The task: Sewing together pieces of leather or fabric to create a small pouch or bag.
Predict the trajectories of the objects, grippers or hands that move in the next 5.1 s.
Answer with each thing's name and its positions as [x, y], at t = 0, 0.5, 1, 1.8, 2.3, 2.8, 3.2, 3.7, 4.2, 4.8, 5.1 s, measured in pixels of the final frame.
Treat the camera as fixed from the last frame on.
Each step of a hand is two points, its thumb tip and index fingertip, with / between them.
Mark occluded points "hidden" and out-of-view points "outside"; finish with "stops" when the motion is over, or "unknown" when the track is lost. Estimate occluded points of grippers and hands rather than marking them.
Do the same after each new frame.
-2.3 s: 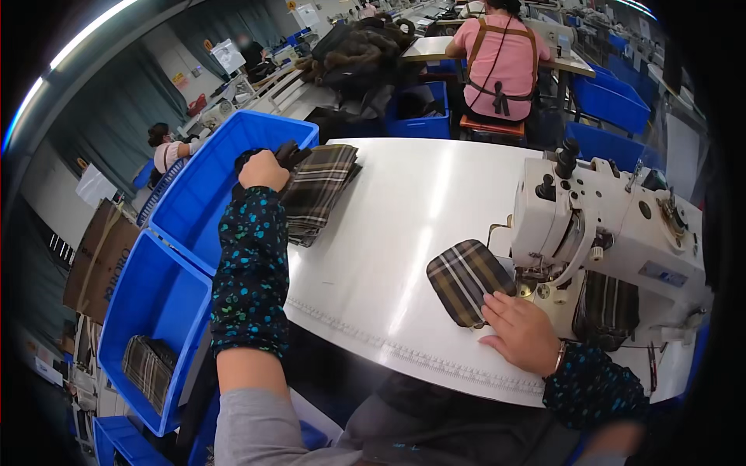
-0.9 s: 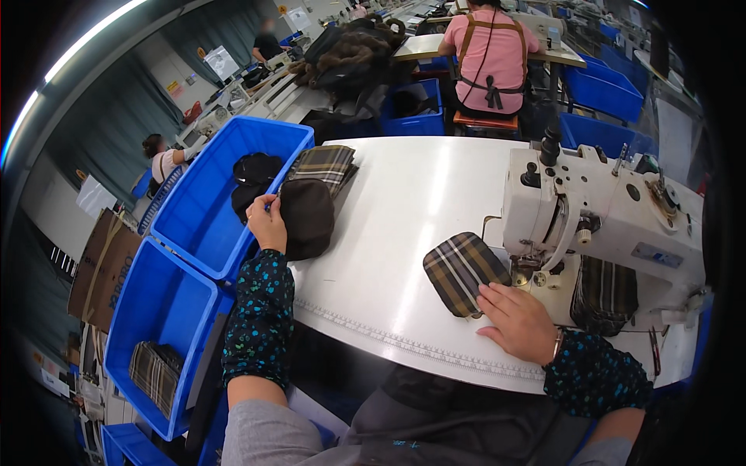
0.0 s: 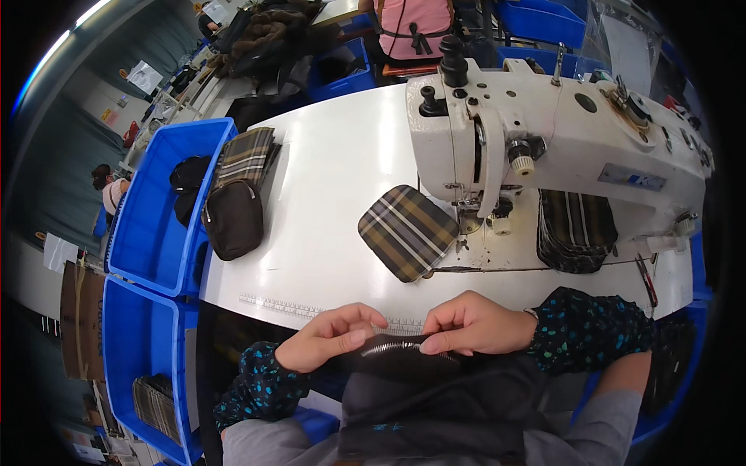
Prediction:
plaid fabric panel: [408, 232] [408, 232] [408, 232] [408, 232] [408, 232] [425, 252] hidden hidden hidden hidden hidden
dark brown zippered pouch piece: [399, 355] [412, 354] [430, 371] [402, 346] [423, 351] [401, 320] [409, 274] [407, 276] [407, 285] [406, 282] [405, 277]
left hand: [365, 337]/[377, 323] [403, 337]/[401, 343] [392, 379]/[407, 375] [321, 313]/[370, 317] [411, 329]/[408, 330] [418, 272]/[415, 278] [452, 227]/[442, 225] [443, 228]/[437, 218] [436, 245]/[432, 230] [437, 237]/[432, 225] [439, 238]/[433, 223]
right hand: [423, 347]/[427, 354] [434, 336]/[435, 322] [429, 351]/[434, 366] [429, 328]/[427, 340] [432, 326]/[433, 322] [468, 307]/[460, 284] [458, 336]/[466, 319] [446, 322]/[453, 319] [461, 296]/[460, 291] [459, 297]/[455, 278] [460, 291]/[451, 274]

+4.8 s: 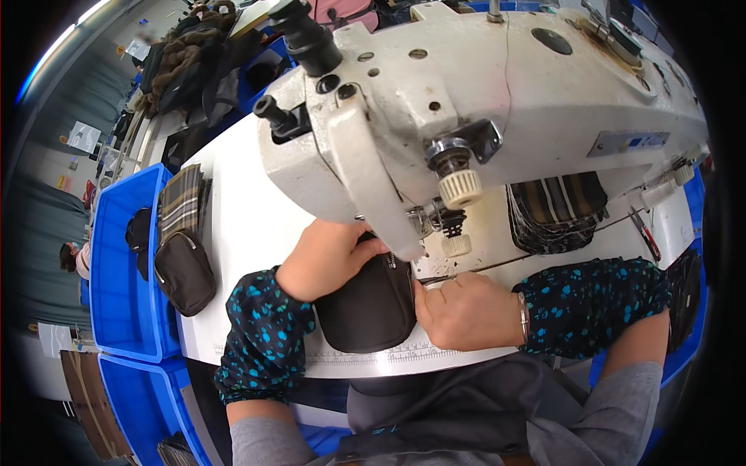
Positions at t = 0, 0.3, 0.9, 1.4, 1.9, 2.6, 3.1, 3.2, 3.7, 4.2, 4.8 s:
dark brown zippered pouch piece: [367, 303] [365, 299] [369, 298] [370, 299] [374, 274] [383, 264] [382, 236] [374, 231] [372, 227] [375, 232] [389, 263]
left hand: [391, 245]/[382, 231] [394, 244]/[384, 228] [399, 236]/[370, 228] [398, 235]/[374, 221] [385, 200]/[384, 191] [377, 221]/[372, 196] [374, 264]/[391, 236] [379, 260]/[389, 239] [383, 267]/[378, 257] [407, 266]/[406, 231] [394, 261]/[401, 246]
right hand: [433, 304]/[422, 286] [430, 300]/[415, 285] [431, 304]/[422, 283] [431, 304]/[418, 284] [438, 270]/[442, 267] [434, 254]/[422, 238] [419, 248]/[436, 238] [418, 257]/[433, 240] [429, 249]/[427, 243] [440, 246]/[428, 240] [434, 280]/[437, 272]

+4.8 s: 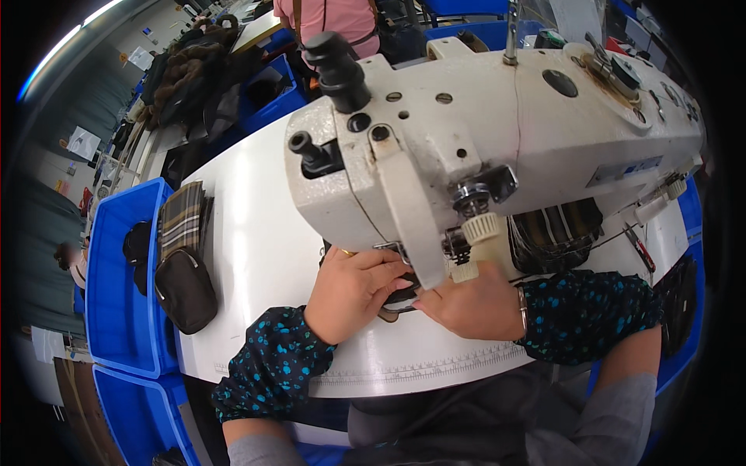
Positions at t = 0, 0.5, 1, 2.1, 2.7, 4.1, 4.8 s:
dark brown zippered pouch piece: [394, 285] [393, 277] [377, 277] [385, 267] [385, 264] [379, 308] [388, 296]
left hand: [399, 283]/[406, 269] [403, 277]/[405, 262] [390, 262]/[390, 231] [401, 271]/[404, 247] [404, 264]/[404, 239] [382, 252]/[377, 234] [407, 303]/[403, 267]
right hand: [437, 302]/[440, 294] [442, 298]/[447, 295] [441, 292]/[438, 286] [435, 272]/[430, 263] [433, 269]/[434, 261] [442, 303]/[439, 295] [431, 292]/[442, 287]

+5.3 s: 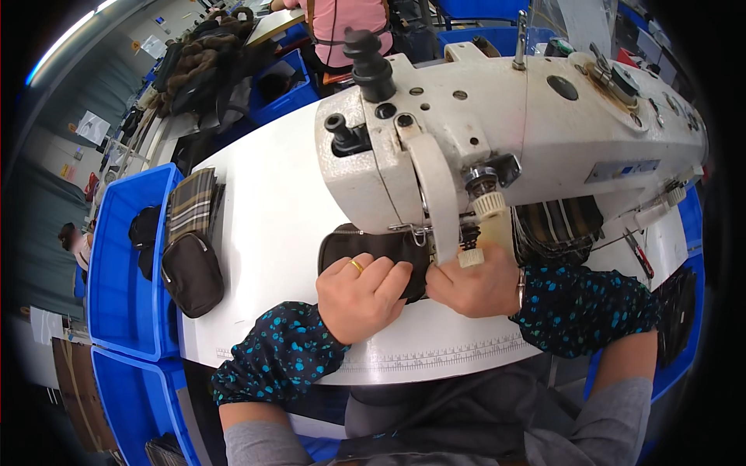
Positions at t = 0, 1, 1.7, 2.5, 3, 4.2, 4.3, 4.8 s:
dark brown zippered pouch piece: [373, 254] [386, 272] [348, 256] [341, 239] [384, 266] [387, 262] [388, 264] [378, 254]
left hand: [394, 287]/[406, 264] [412, 292]/[419, 268] [410, 295]/[415, 278] [408, 263]/[410, 246] [412, 253]/[414, 238] [406, 265]/[410, 250] [405, 265]/[410, 251] [406, 250]/[409, 233]
right hand: [438, 281]/[434, 268] [442, 285]/[444, 280] [439, 314]/[445, 309] [445, 288]/[451, 284] [444, 269]/[431, 258] [448, 291]/[437, 268] [449, 290]/[433, 267] [445, 270]/[428, 253]

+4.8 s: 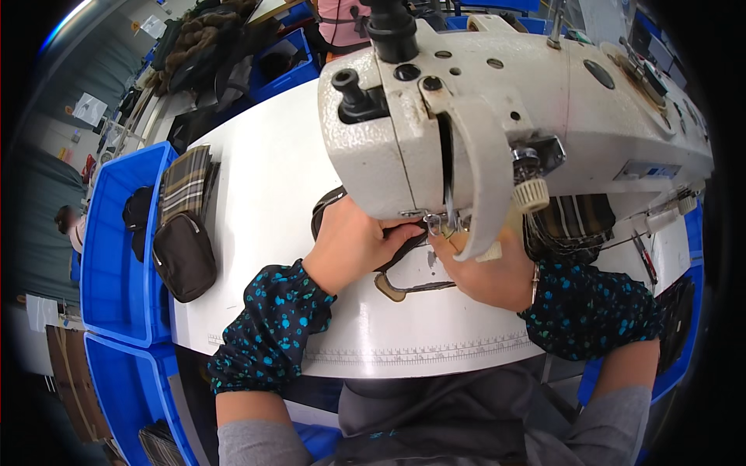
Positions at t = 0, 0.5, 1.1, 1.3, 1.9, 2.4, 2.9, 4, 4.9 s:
dark brown zippered pouch piece: [379, 239] [382, 264] [370, 283] [373, 286] [385, 288] [389, 251] [395, 257] [399, 275] [399, 240]
left hand: [410, 237]/[413, 219] [409, 231]/[412, 214] [400, 224]/[395, 203] [395, 226]/[392, 203] [390, 233]/[378, 211] [396, 309]/[422, 271] [410, 298]/[409, 274] [401, 259]/[405, 234] [392, 268]/[417, 249]
right hand: [449, 259]/[431, 240] [443, 260]/[433, 248] [443, 283]/[442, 272] [428, 302]/[434, 283] [429, 321]/[441, 288] [442, 329]/[440, 300] [444, 328]/[441, 301] [448, 290]/[453, 279] [447, 294]/[455, 288]

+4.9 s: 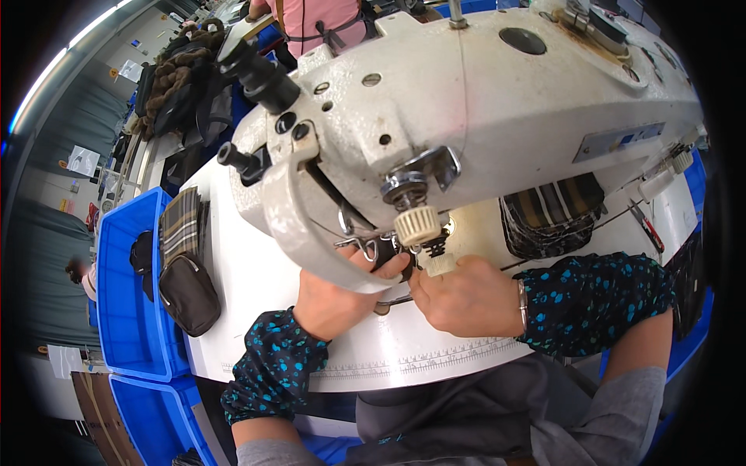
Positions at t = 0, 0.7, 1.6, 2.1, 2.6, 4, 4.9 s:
dark brown zippered pouch piece: [379, 254] [386, 286] [322, 243] [319, 243] [375, 269] [373, 274] [380, 285]
left hand: [377, 282]/[397, 261] [381, 283]/[400, 263] [384, 260]/[386, 252] [383, 263]/[391, 248] [382, 265]/[386, 249] [389, 269]/[405, 255] [375, 291]/[380, 284]
right hand: [435, 300]/[442, 293] [435, 298]/[436, 291] [442, 278]/[434, 268] [433, 273]/[409, 253] [429, 270]/[405, 252] [436, 282]/[428, 275] [435, 279]/[436, 275]

